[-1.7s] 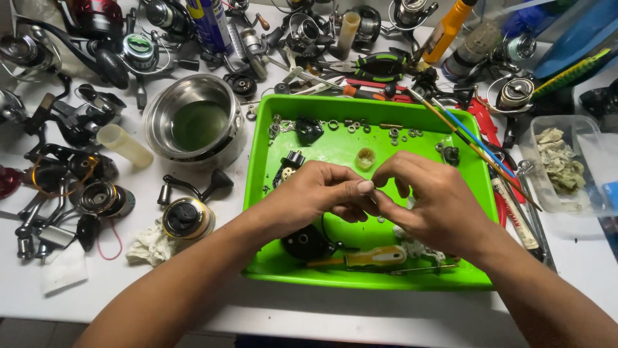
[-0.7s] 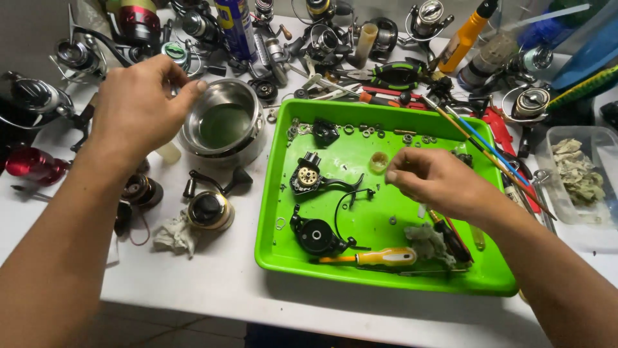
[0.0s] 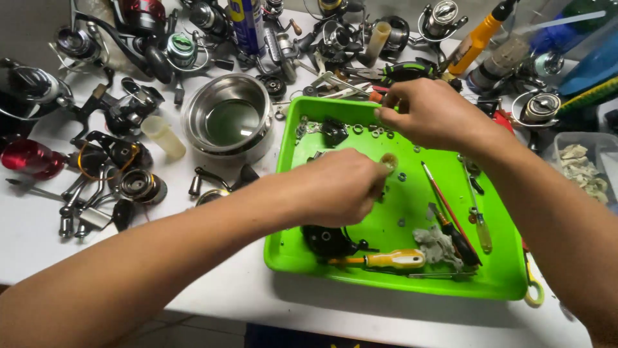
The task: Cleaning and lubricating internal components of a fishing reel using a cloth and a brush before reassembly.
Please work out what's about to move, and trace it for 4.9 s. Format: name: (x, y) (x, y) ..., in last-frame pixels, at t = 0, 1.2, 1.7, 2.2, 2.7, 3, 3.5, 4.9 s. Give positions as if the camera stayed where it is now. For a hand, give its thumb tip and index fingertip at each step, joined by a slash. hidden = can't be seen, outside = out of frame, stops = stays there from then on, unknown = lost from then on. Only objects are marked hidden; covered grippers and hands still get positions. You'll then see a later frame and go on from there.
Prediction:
left hand: (368, 194)/(374, 195) (413, 99)/(412, 106) (387, 161)/(407, 138) (356, 131)/(386, 133) (359, 134)/(388, 133) (356, 113)/(376, 104) (221, 81)/(229, 65) (239, 83)/(249, 77)
right hand: (378, 117)/(386, 118) (455, 119)/(465, 117) (461, 114)/(478, 113) (449, 124)/(460, 120) (447, 126)/(460, 125) (448, 128)/(462, 120) (441, 131)/(454, 122) (441, 251)/(445, 244)

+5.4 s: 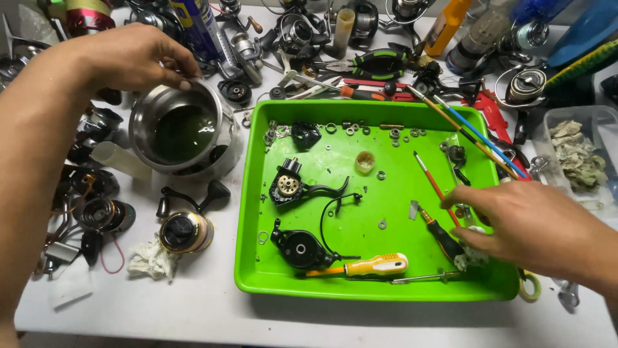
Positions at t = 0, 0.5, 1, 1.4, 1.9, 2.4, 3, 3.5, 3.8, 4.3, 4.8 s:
stainless steel bowl: (177, 126) (201, 116) (329, 174) (384, 205) (388, 209) (397, 209) stops
blue-handled paintbrush: (480, 136) (480, 136) (480, 136) (480, 136) (480, 136) (480, 136) (480, 136) (480, 136) (480, 136) (480, 136) (459, 112)
crumpled white cleaning cloth: (470, 253) (475, 256) (482, 260) stops
small brass reel gear: hidden hidden hidden hidden hidden (463, 172) (441, 188) (419, 204) (413, 211) (394, 197) (391, 199)
small silver bearing: (381, 224) (381, 223) (397, 184) hidden hidden hidden hidden hidden hidden hidden hidden
left hand: (186, 89)/(198, 80) (211, 70)/(227, 65) (333, 119)/(341, 122) (375, 147)/(383, 161) (380, 159)/(390, 159) (391, 159)/(400, 162) (392, 165)/(402, 153) (413, 215)/(427, 188) (408, 213)/(411, 195) (392, 205)/(390, 188) (389, 209)/(389, 192)
right hand: (457, 234)/(455, 208) (388, 229)/(388, 219) (406, 189)/(399, 173) (454, 181)/(430, 175) (466, 177)/(449, 145) (464, 180)/(445, 146) (444, 195)/(430, 146) (425, 210)/(421, 131) (421, 212)/(423, 130) (479, 132)/(480, 116) (463, 119)/(464, 115)

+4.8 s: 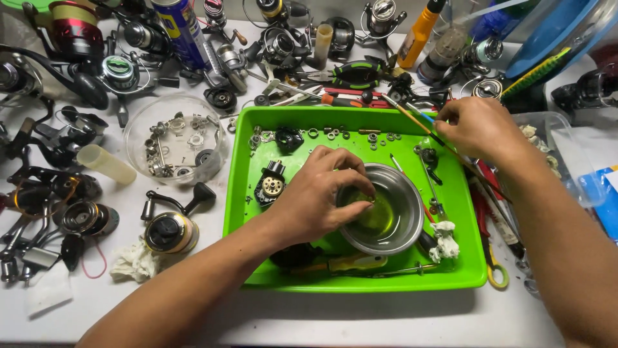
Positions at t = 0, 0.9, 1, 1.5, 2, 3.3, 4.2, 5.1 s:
blue-handled paintbrush: (427, 118) (485, 182) (481, 191) (456, 185) (453, 189) (481, 189) (471, 204) (461, 211)
left hand: (371, 209)/(371, 193) (373, 209)/(371, 211) (373, 207)/(374, 212) (368, 208)/(366, 201) (379, 199)/(357, 203) (374, 208)/(370, 198) (367, 197)/(374, 193) (369, 201)/(371, 191)
right hand: (436, 127)/(437, 124) (423, 200)/(409, 198) (418, 207)/(402, 200) (405, 207)/(402, 200) (405, 208)/(401, 201) (417, 204)/(412, 199) (413, 211)/(407, 204) (413, 217)/(408, 206)

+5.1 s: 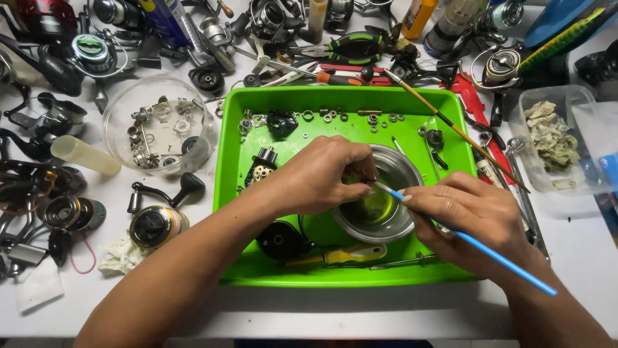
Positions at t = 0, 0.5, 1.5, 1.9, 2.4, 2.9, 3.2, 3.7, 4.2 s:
blue-handled paintbrush: (464, 237) (485, 220) (459, 257) (483, 230) (467, 253) (477, 252) (482, 246) (473, 254) (482, 250)
small brass reel gear: (371, 182) (376, 185) (378, 172) (376, 179) (379, 171) (381, 177) (376, 182) (382, 173) (383, 175)
left hand: (366, 192)/(368, 181) (373, 194)/(375, 181) (378, 173)/(378, 181) (376, 192)/(374, 175) (378, 169)/(377, 188) (380, 180)/(380, 179) (378, 192)/(376, 179) (380, 175)/(381, 183) (383, 180)/(381, 197)
right hand: (412, 212)/(407, 200) (419, 206)/(419, 198) (423, 223)/(408, 206) (419, 205)/(419, 195) (424, 220)/(412, 205) (420, 216)/(418, 203) (418, 214)/(416, 204) (417, 213)/(416, 203) (425, 213)/(420, 201)

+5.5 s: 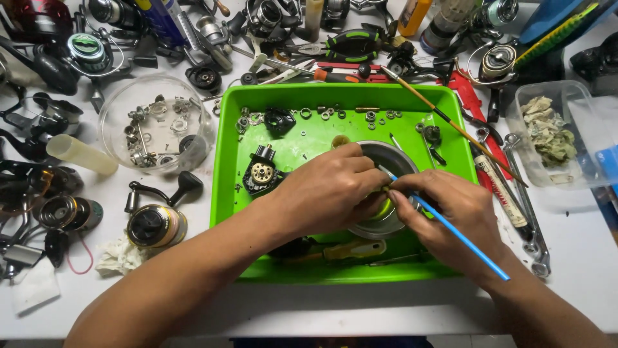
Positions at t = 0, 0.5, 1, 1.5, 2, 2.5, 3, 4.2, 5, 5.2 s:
blue-handled paintbrush: (444, 221) (468, 219) (508, 205) (502, 236) (505, 213) (497, 238) (489, 253) (502, 230) (506, 213) (504, 219)
small brass reel gear: (385, 189) (391, 181) (383, 173) (386, 170) (384, 173) (387, 166) (386, 172) (378, 180) (381, 166) (382, 170)
left hand: (387, 194)/(378, 188) (388, 191)/(392, 173) (384, 183)/(380, 168) (387, 179)/(384, 176) (385, 181)/(379, 170) (387, 176)/(386, 165) (385, 176)/(380, 180) (385, 198)/(376, 179) (381, 178)/(383, 166) (384, 181)/(380, 175)
right hand: (391, 195)/(395, 188) (413, 189)/(414, 176) (441, 193)/(434, 183) (436, 204)/(421, 192) (429, 194)/(423, 185) (435, 206)/(421, 191) (424, 210)/(419, 196) (433, 214)/(425, 195) (455, 194)/(445, 183) (446, 196)/(436, 186)

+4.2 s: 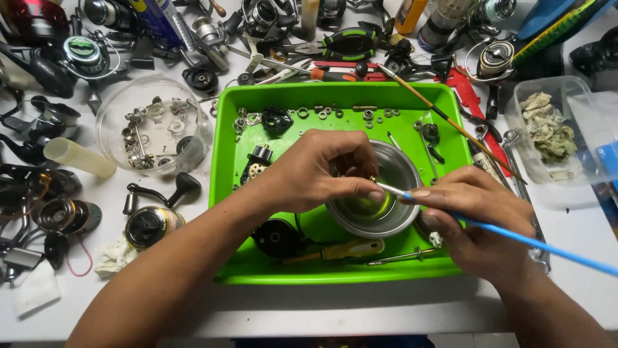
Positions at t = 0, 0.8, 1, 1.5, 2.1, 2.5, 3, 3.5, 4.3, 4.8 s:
blue-handled paintbrush: (497, 230) (502, 213) (500, 219) (501, 226) (500, 229) (501, 233) (506, 230) (437, 236) (442, 244) (502, 212)
small brass reel gear: (374, 181) (377, 167) (377, 170) (379, 170) (379, 171) (383, 170) (382, 171) (388, 187) (387, 194) (380, 170)
left hand: (380, 199)/(371, 179) (377, 178)/(379, 166) (379, 181)/(376, 175) (377, 182)/(380, 174) (378, 179)/(381, 173) (377, 171)/(383, 176) (378, 170)/(382, 179) (384, 191)/(384, 193) (381, 198)/(388, 200) (375, 177)/(382, 171)
right hand: (429, 214)/(421, 195) (451, 194)/(441, 183) (442, 196)/(432, 186) (438, 201)/(431, 188) (433, 204)/(424, 195) (439, 203)/(432, 195) (446, 197)/(439, 186) (386, 192)/(392, 187) (387, 197)/(396, 190) (430, 193)/(431, 184)

